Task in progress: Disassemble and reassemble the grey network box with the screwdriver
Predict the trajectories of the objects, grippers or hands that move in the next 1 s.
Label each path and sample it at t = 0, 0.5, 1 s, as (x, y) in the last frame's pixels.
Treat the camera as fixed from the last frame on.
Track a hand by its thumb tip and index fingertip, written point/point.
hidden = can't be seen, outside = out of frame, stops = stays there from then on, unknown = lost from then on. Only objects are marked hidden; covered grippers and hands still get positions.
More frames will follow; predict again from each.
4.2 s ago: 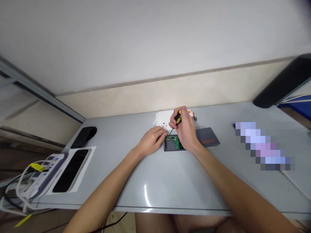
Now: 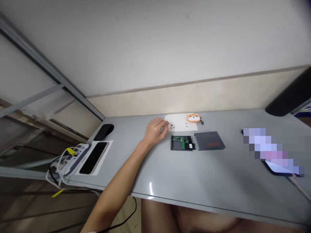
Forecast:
black and yellow screwdriver: hidden (207, 136) (200, 136)
left hand: (166, 124)/(168, 126) (189, 150)/(190, 134) (186, 147)/(188, 133)

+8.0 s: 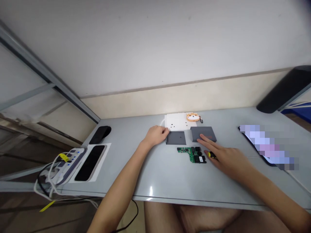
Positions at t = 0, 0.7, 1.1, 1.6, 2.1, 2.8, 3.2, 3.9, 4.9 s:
black and yellow screwdriver: (211, 155) (225, 136) (212, 120) (214, 122) (214, 122) (211, 124) (210, 124) (204, 131) (199, 155)
right hand: (211, 152)/(197, 141) (222, 136)/(206, 128) (207, 120)/(196, 114) (209, 122)/(199, 118) (210, 122)/(199, 121) (213, 129)/(202, 125) (213, 129)/(200, 122) (198, 131)/(192, 126) (201, 163)/(189, 154)

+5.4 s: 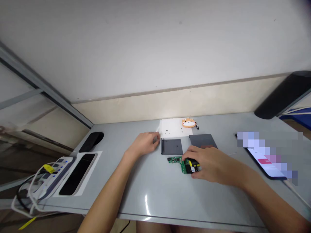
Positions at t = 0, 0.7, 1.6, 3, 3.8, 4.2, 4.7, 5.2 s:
black and yellow screwdriver: (193, 164) (187, 153) (216, 143) (198, 132) (205, 131) (201, 138) stops
green circuit board: (185, 164) (178, 148) (178, 151) stops
grey box base tray: (172, 147) (173, 149) (176, 152) stops
left hand: (157, 141)/(158, 142) (161, 147)/(164, 147) (175, 150)/(177, 145) (180, 158)/(187, 148) (179, 149)/(181, 144) (176, 141)/(175, 139) (175, 142)/(175, 142) (176, 142)/(176, 141)
right hand: (194, 170)/(185, 166) (182, 155)/(181, 150) (206, 135)/(197, 133) (193, 128)/(194, 133) (204, 124)/(201, 131) (199, 129)/(198, 139) (195, 134)/(195, 143) (199, 131)/(196, 140)

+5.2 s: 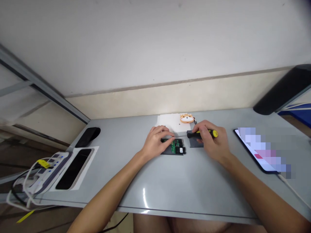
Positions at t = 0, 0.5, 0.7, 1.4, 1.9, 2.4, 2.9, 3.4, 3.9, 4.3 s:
black and yellow screwdriver: (198, 135) (200, 130) (196, 133) (193, 134) (192, 131) (185, 125) (187, 125) (191, 124) (188, 125) (192, 125)
left hand: (173, 137)/(174, 137) (181, 156)/(182, 134) (181, 156)/(184, 142) (179, 155)/(184, 141) (178, 155)/(183, 143) (180, 154)/(182, 140) (181, 152)/(183, 138) (180, 152)/(184, 139) (180, 152)/(183, 139) (179, 152)/(180, 144)
right hand: (196, 126)/(194, 135) (199, 120)/(199, 127) (192, 125)/(194, 131) (189, 128)/(191, 134) (187, 125)/(190, 131) (176, 116)/(181, 124) (192, 110)/(182, 118) (194, 108)/(186, 118) (192, 110)/(185, 121) (191, 110)/(192, 121)

